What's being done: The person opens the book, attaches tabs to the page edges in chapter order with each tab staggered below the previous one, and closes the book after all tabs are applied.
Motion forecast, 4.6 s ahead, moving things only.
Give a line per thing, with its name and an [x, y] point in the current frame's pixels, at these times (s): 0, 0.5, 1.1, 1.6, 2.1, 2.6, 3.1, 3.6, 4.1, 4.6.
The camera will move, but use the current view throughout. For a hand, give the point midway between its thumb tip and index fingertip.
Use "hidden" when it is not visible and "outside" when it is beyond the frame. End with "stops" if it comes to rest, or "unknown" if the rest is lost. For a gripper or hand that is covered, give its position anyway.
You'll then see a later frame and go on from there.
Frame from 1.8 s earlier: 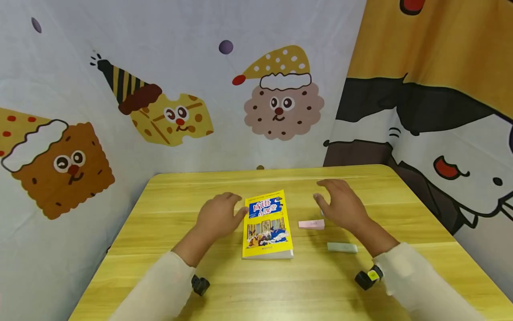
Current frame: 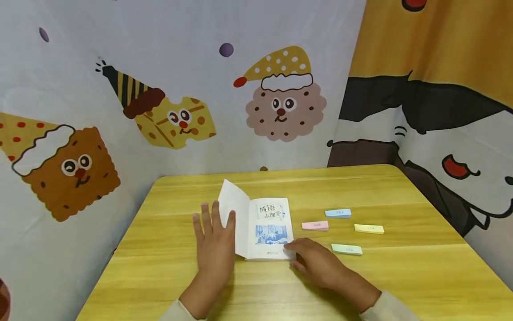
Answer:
left hand: [231, 225] [262, 255] [259, 253] [255, 244] [235, 224] [263, 255] [260, 246] [232, 217] [259, 250] [263, 250]

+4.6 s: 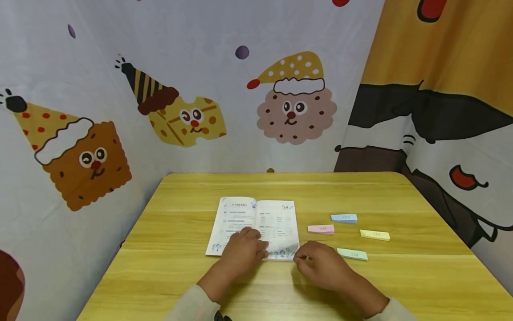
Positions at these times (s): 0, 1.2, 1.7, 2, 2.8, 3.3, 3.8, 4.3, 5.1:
pink sticky tab: [321, 228] [321, 228] [321, 228] [321, 228] [307, 230] [304, 229] [306, 221] [297, 212] [290, 203]
right hand: [296, 263] [293, 259] [311, 230] [316, 228] [314, 232] [316, 230] [319, 222] [305, 213] [297, 205]

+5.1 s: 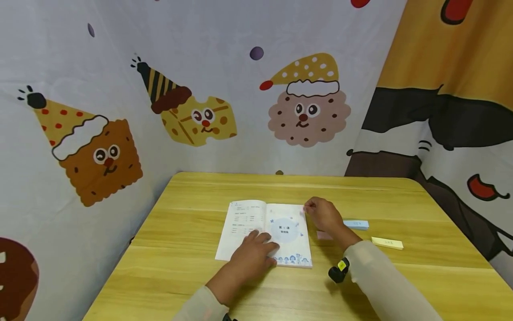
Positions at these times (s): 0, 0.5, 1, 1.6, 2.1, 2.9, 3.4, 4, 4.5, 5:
pink sticky tab: [305, 209] [304, 208] [303, 208] [303, 208] [302, 208] [301, 209] [300, 209] [310, 209] [310, 209] [258, 177]
left hand: [278, 256] [279, 256] [279, 256] [279, 256] [279, 257] [279, 256] [279, 256] [279, 258] [275, 248] [255, 222]
right hand: [307, 208] [305, 207] [304, 207] [304, 208] [303, 208] [303, 208] [299, 218] [321, 256] [299, 258] [298, 261]

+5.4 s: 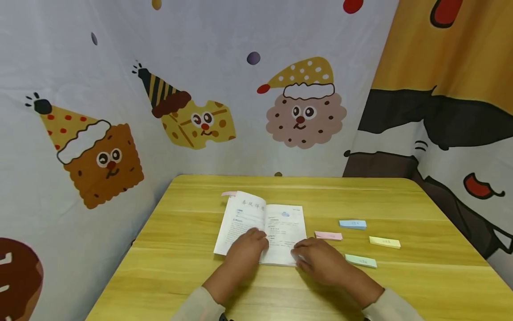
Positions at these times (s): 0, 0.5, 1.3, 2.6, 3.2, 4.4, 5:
left hand: [262, 246] [277, 257] [256, 223] [275, 255] [253, 225] [255, 226] [274, 256]
right hand: [297, 260] [301, 247] [297, 262] [298, 249] [295, 261] [297, 263] [299, 252]

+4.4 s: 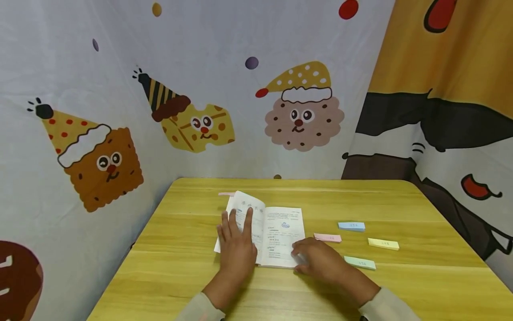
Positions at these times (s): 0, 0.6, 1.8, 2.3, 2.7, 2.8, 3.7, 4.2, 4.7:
left hand: [254, 228] [273, 258] [272, 255] [261, 234] [253, 228] [258, 238] [253, 226] [268, 252] [261, 232]
right hand: [296, 265] [298, 254] [299, 254] [292, 258] [293, 265] [295, 262] [293, 262] [300, 259] [296, 256]

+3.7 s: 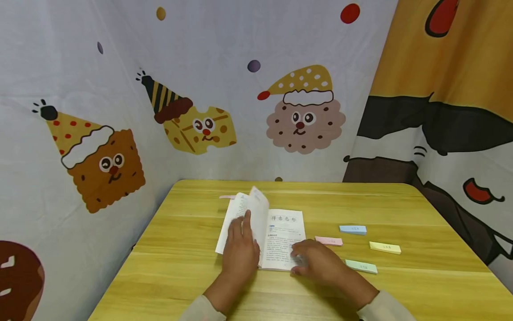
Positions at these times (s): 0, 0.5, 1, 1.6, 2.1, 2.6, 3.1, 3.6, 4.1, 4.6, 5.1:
left hand: [254, 228] [269, 255] [262, 234] [268, 251] [258, 233] [267, 253] [262, 233] [261, 241] [271, 249] [261, 239] [273, 258]
right hand: [294, 265] [301, 261] [297, 258] [302, 259] [294, 262] [300, 260] [295, 263] [300, 262] [297, 254] [296, 266] [298, 256]

